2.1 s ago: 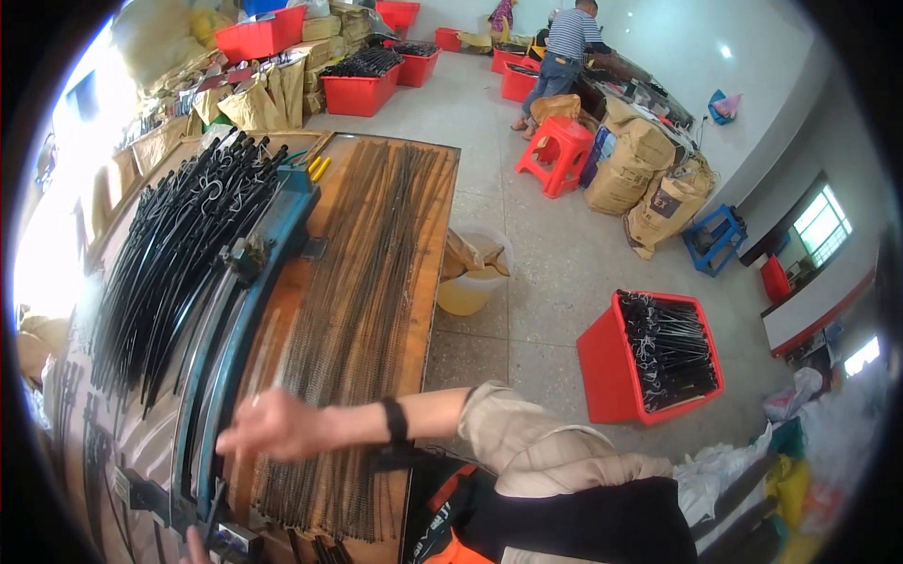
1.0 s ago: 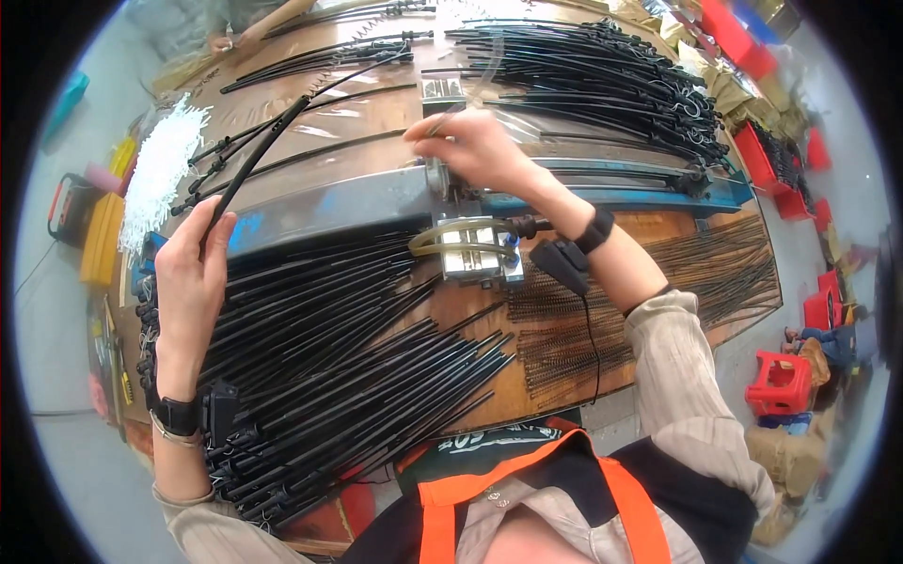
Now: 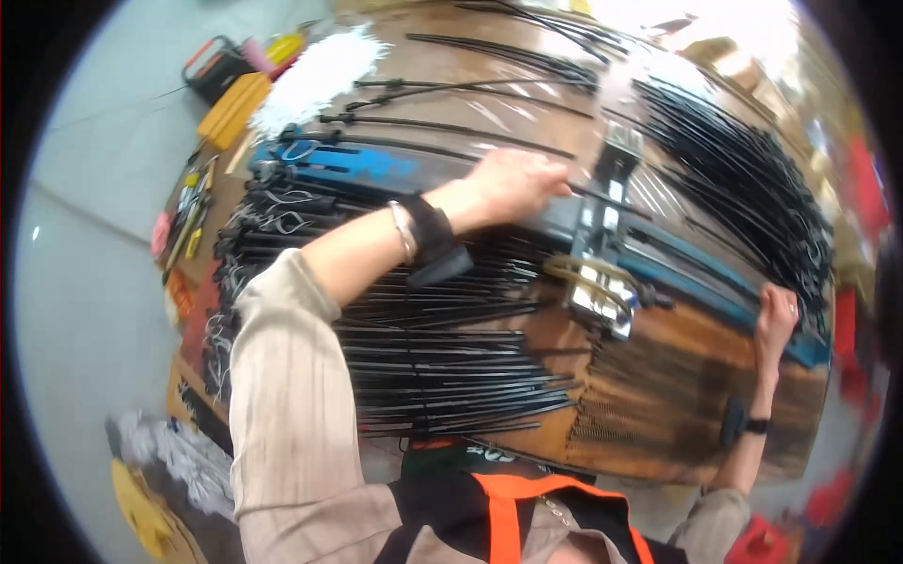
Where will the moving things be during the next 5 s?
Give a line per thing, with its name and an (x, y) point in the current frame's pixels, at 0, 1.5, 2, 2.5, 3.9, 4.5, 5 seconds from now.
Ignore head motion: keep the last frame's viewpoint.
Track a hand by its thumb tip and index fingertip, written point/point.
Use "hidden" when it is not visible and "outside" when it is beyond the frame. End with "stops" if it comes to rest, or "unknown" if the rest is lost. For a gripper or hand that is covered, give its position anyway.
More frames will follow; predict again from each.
black umbrella shaft: (459, 155) (497, 138) (439, 138) stops
black umbrella shaft: hidden hidden hidden (406, 324) (679, 257) (643, 262) (639, 266)
long coil spring: hidden hidden hidden hidden (735, 368) (689, 298) (664, 279)
left hand: (555, 189)/(545, 180) (550, 180)/(543, 175) (466, 286)/(453, 275) (462, 326)/(451, 320) (676, 273)/(719, 280) (607, 236)/(642, 232) (603, 240)/(641, 238)
right hand: (764, 289)/(765, 287) (637, 313)/(642, 291) (616, 348)/(628, 336) (602, 348)/(606, 339) (738, 345)/(762, 329) (718, 338)/(733, 317) (690, 318)/(707, 292)

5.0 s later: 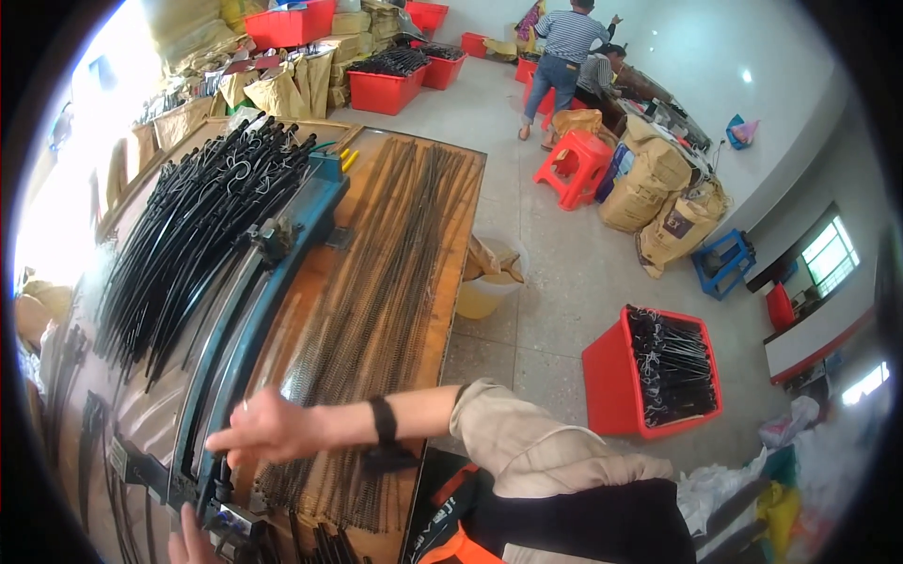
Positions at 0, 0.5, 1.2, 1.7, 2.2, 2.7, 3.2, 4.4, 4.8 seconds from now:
black umbrella shaft: (203, 501) hidden hidden hidden outside outside outside outside hidden
long coil spring: (229, 430) (161, 312) (94, 454) (88, 470) (207, 371) (222, 362) (212, 393) hidden hidden
right hand: (236, 455)/(210, 437) (188, 432)/(184, 429) (174, 520)/(165, 508) (168, 517)/(163, 510) (248, 283)/(244, 282) (258, 271)/(258, 265) (257, 326)/(226, 323) (320, 491)/(301, 476) (313, 506)/(308, 495)

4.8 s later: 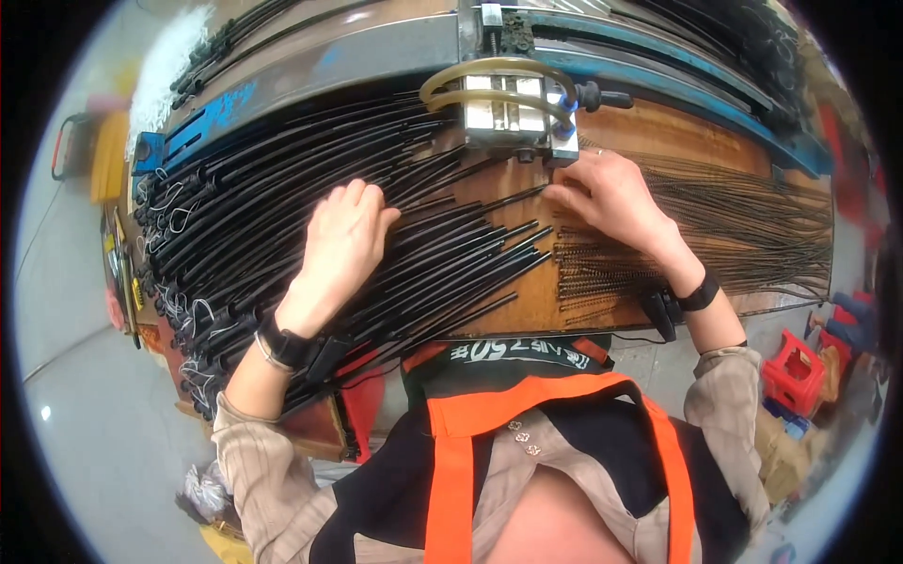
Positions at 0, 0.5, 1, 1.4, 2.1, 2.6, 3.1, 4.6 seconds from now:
black umbrella shaft: (332, 240) (425, 218) (565, 54) (556, 33) (517, 44) (441, 70) (208, 7) (288, 61)
long coil spring: hidden (684, 197) (729, 167) (703, 126) (678, 111) (678, 117) (682, 58) (629, 49)
left hand: (392, 214)/(381, 211) (436, 237)/(451, 209) (559, 67)/(604, 47) (564, 42)/(603, 25) (511, 46)/outside (407, 75)/(458, 25) (223, 12)/outside (422, 33)/(406, 35)
right hand: (555, 190)/(568, 182) (569, 189)/(562, 173) (712, 162)/(731, 139) (694, 128)/(710, 105) (664, 106)/(667, 94) (669, 120)/(679, 101) (670, 87)/(670, 75) (738, 87)/(737, 84)

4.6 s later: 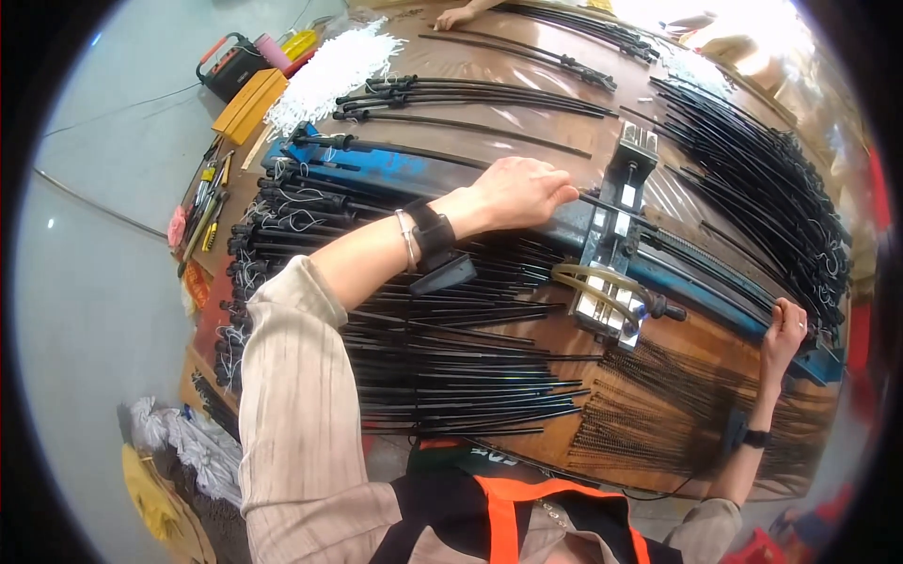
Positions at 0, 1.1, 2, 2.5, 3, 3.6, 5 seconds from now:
black umbrella shaft: (466, 161) (498, 133) (475, 126) (463, 122) stops
black umbrella shaft: hidden hidden (425, 326) (419, 329) (489, 348) (659, 248) (552, 287)
long coil spring: hidden hidden hidden (694, 382) (716, 365) (736, 348) (665, 350)
left hand: (568, 197)/(555, 191) (570, 190)/(554, 188) (484, 334)/(471, 326) (564, 365)/(547, 359) (569, 384)/(566, 372) (655, 263)/(707, 277) (517, 265)/(573, 255)
right hand: (778, 305)/(779, 302) (668, 320)/(670, 299) (619, 354)/(627, 351) (613, 369)/(609, 356) (593, 391)/(587, 362) (725, 336)/(749, 321) (649, 345)/(666, 319)

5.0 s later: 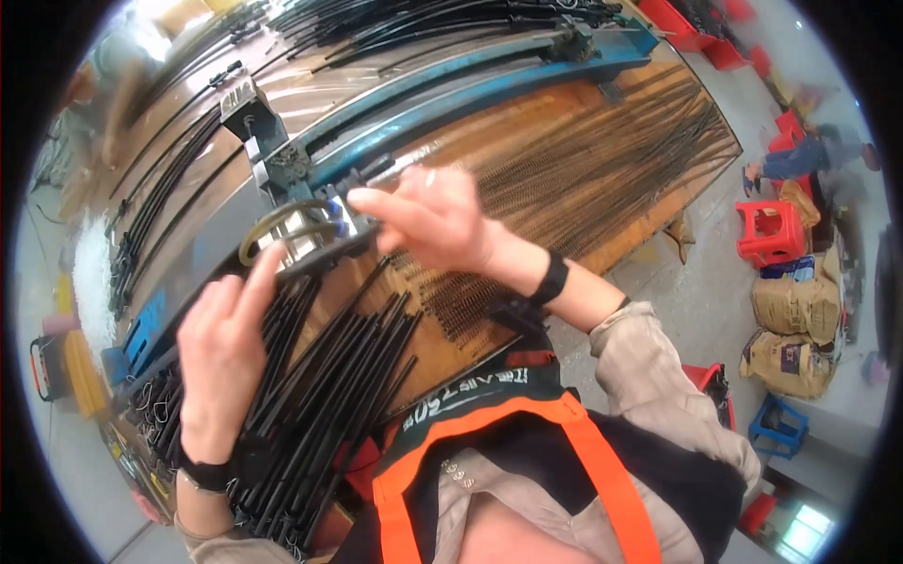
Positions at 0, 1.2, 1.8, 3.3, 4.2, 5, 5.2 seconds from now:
black umbrella shaft: (261, 286) (122, 320) (128, 328) (177, 261) (192, 205) hidden hidden
black umbrella shaft: hidden hidden hidden hidden hidden (282, 377) (302, 366)
long coil spring: (423, 204) (179, 77) (168, 101) (383, 111) hidden hidden hidden
left hand: (229, 302)/(242, 253) (128, 324)/(117, 309) (132, 328)/(122, 312) (254, 189)/(250, 194) (237, 189)/(233, 188) (314, 352)/(304, 359) (333, 346)/(322, 352)
right hand: (383, 226)/(374, 191) (232, 155)/(223, 151) (229, 177)/(220, 174) (480, 86)/(455, 70) (411, 205)/(409, 184) (406, 267)/(394, 247) (413, 272)/(403, 253)

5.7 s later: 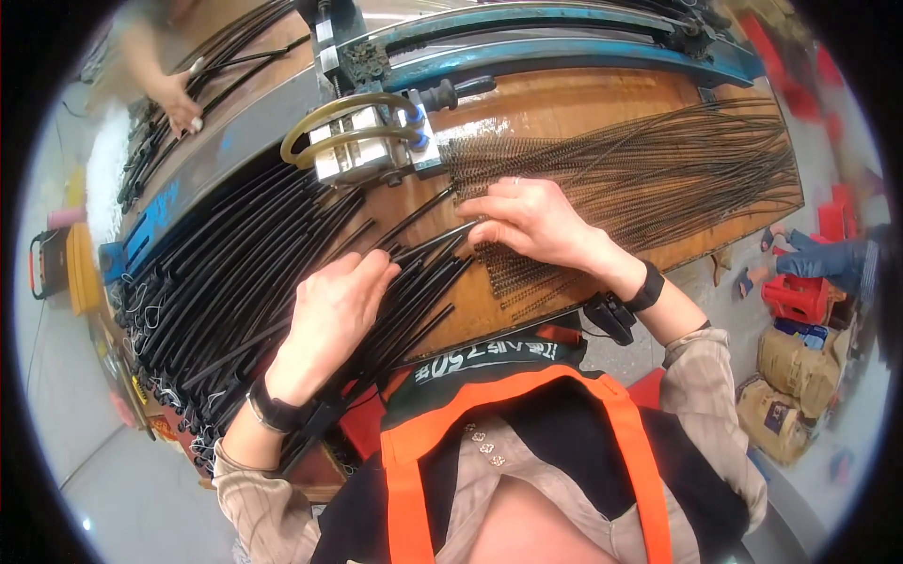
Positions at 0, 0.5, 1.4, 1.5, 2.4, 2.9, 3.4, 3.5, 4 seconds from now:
black umbrella shaft: (339, 282) (327, 267) (300, 238) (300, 238) (300, 238) (300, 238) (300, 238) (300, 238) hidden
black umbrella shaft: hidden hidden (326, 283) (327, 283) (322, 292) (336, 276) (354, 272) (342, 276) (354, 233)
left hand: (391, 271)/(373, 276) (403, 250)/(390, 249) (364, 263)/(361, 252) (367, 264)/(362, 253) (381, 267)/(386, 242) (385, 267)/(390, 259) (396, 263)/(396, 267) (391, 264)/(388, 263) (419, 212)/(422, 198)
right hand: (474, 238)/(465, 207) (484, 229)/(462, 188) (512, 190)/(488, 179) (508, 189)/(485, 178) (512, 209)/(498, 192) (521, 226)/(512, 215) (520, 200)/(514, 181) (513, 206)/(500, 187) (518, 185)/(512, 129)

